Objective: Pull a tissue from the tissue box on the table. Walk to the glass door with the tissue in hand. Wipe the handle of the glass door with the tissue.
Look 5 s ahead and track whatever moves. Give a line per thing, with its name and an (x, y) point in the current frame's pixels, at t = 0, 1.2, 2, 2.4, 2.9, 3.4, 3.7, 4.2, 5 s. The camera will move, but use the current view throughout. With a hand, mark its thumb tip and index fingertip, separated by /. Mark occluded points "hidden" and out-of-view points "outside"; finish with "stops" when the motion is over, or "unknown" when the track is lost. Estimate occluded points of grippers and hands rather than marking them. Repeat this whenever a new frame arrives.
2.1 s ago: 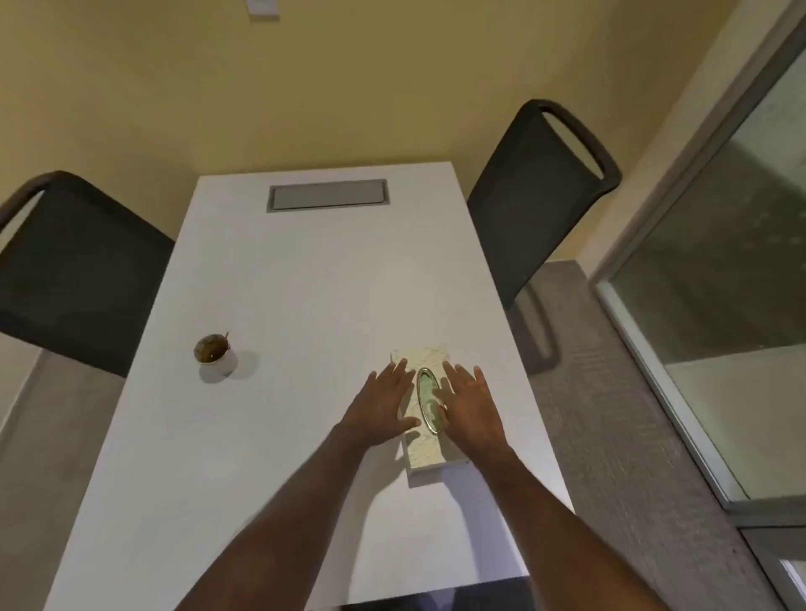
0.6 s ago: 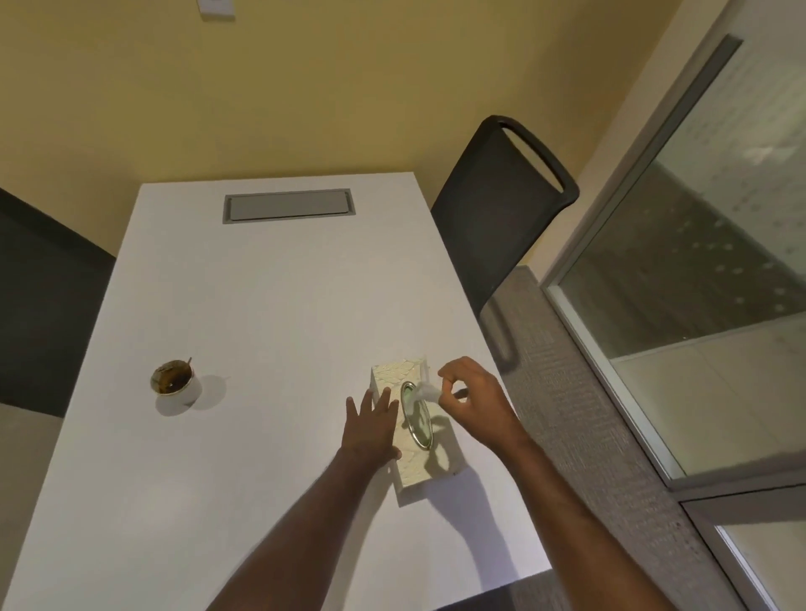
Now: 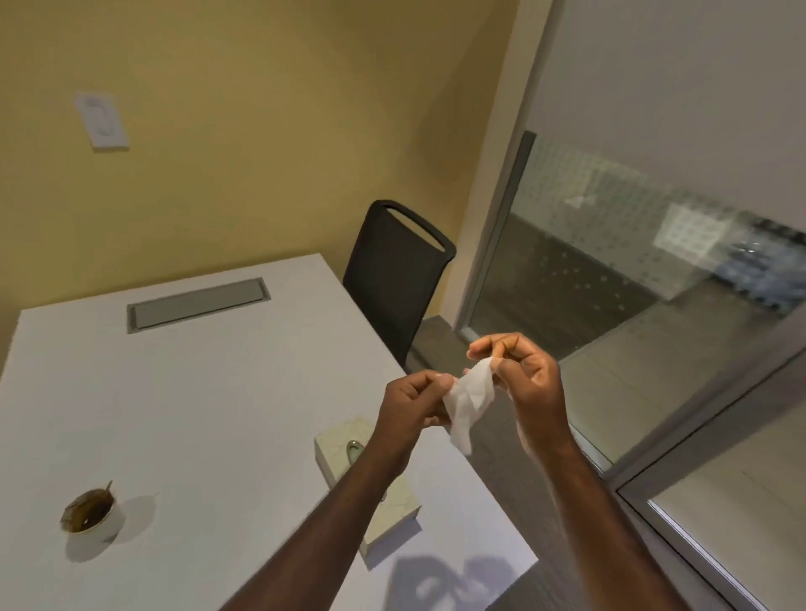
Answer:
white paper tissue: (469, 401) outside outside outside outside outside outside outside outside
left hand: (446, 376)/(451, 381) outside outside outside outside outside outside (804, 324)/outside outside
right hand: (492, 360)/(480, 360) outside outside outside outside outside outside outside outside

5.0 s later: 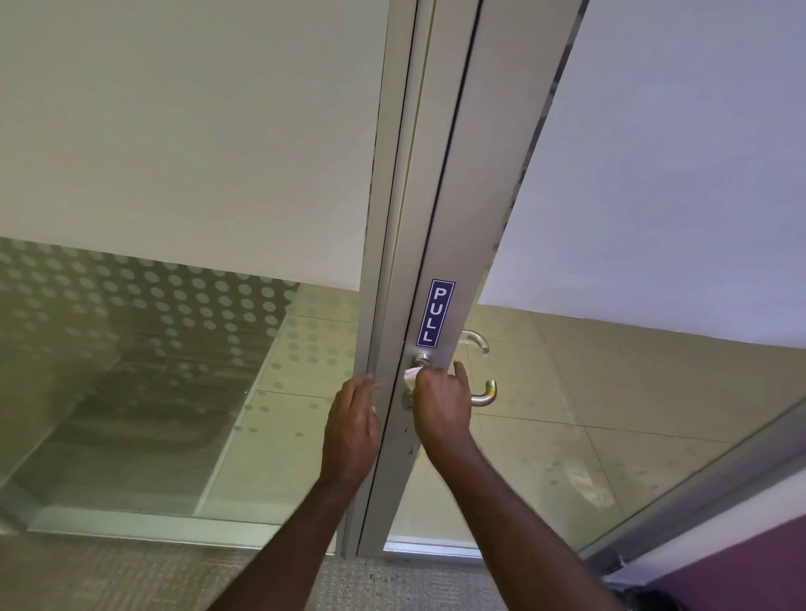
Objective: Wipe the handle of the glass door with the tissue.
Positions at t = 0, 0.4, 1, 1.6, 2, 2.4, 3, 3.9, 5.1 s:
white paper tissue: (413, 378) (417, 383) (420, 389) (419, 377) (475, 400) (487, 390) (483, 392) (478, 381) (482, 399)
left hand: (369, 410)/(379, 386) (386, 414)/(383, 367) (387, 413)/(386, 367) (376, 415)/(377, 371) (394, 414)/(396, 374) (397, 414)/(395, 374) (394, 415)/(390, 371) (383, 422)/(378, 383) (381, 428)/(381, 388)
right hand: (428, 390)/(420, 389) (431, 400)/(426, 403) (445, 404)/(434, 400) (422, 374)/(427, 384) (485, 404)/(475, 389) (494, 387)/(488, 387) (494, 393)/(490, 392) (487, 389)/(489, 381) (496, 388)/(495, 387)

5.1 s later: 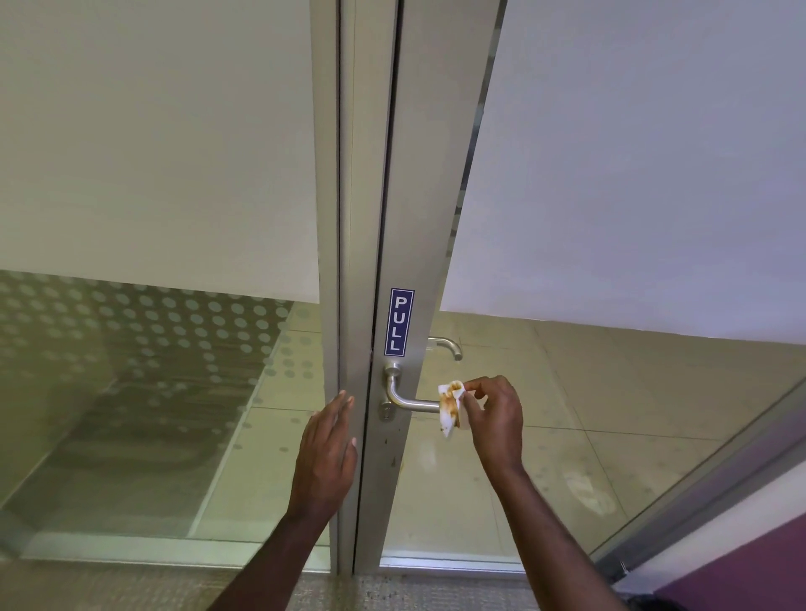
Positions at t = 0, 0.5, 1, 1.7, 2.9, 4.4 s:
white paper tissue: (450, 406) (445, 406) (387, 384) (387, 374) (373, 387) (449, 397)
left hand: (350, 439)/(349, 399) (341, 432)/(336, 389) (347, 426)/(337, 385) (347, 435)/(343, 395) (350, 428)/(334, 381) (352, 433)/(341, 392)
right hand: (464, 395)/(462, 394) (465, 409)/(446, 400) (390, 393)/(394, 392) (392, 390)/(394, 396) (387, 371)/(392, 392) (475, 418)/(455, 381)

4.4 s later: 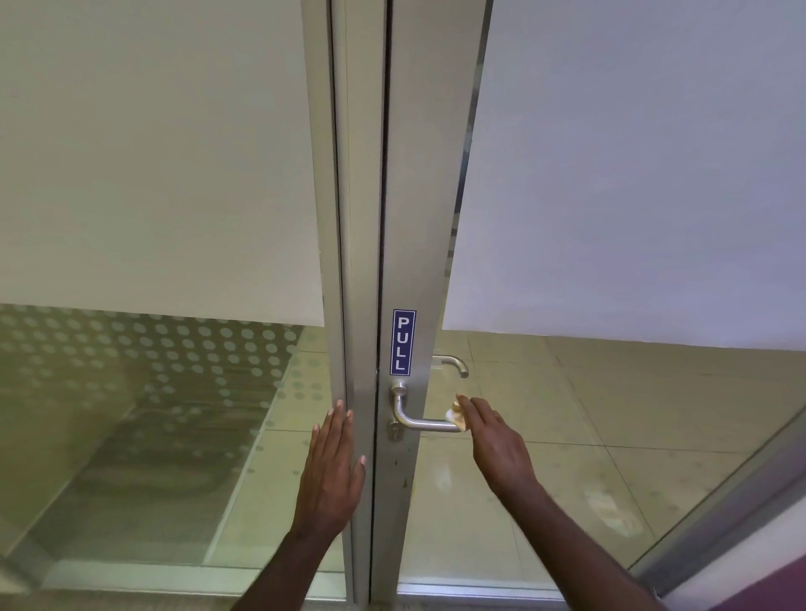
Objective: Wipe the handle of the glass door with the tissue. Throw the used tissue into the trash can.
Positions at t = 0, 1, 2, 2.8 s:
white paper tissue: (456, 416) (451, 426) (440, 446) outside
left hand: (360, 454)/(348, 413) (337, 451)/(325, 409) (424, 438)/(432, 428) outside
right hand: (483, 436)/(462, 399) (453, 425)/(440, 410) (460, 422)/(422, 437) outside

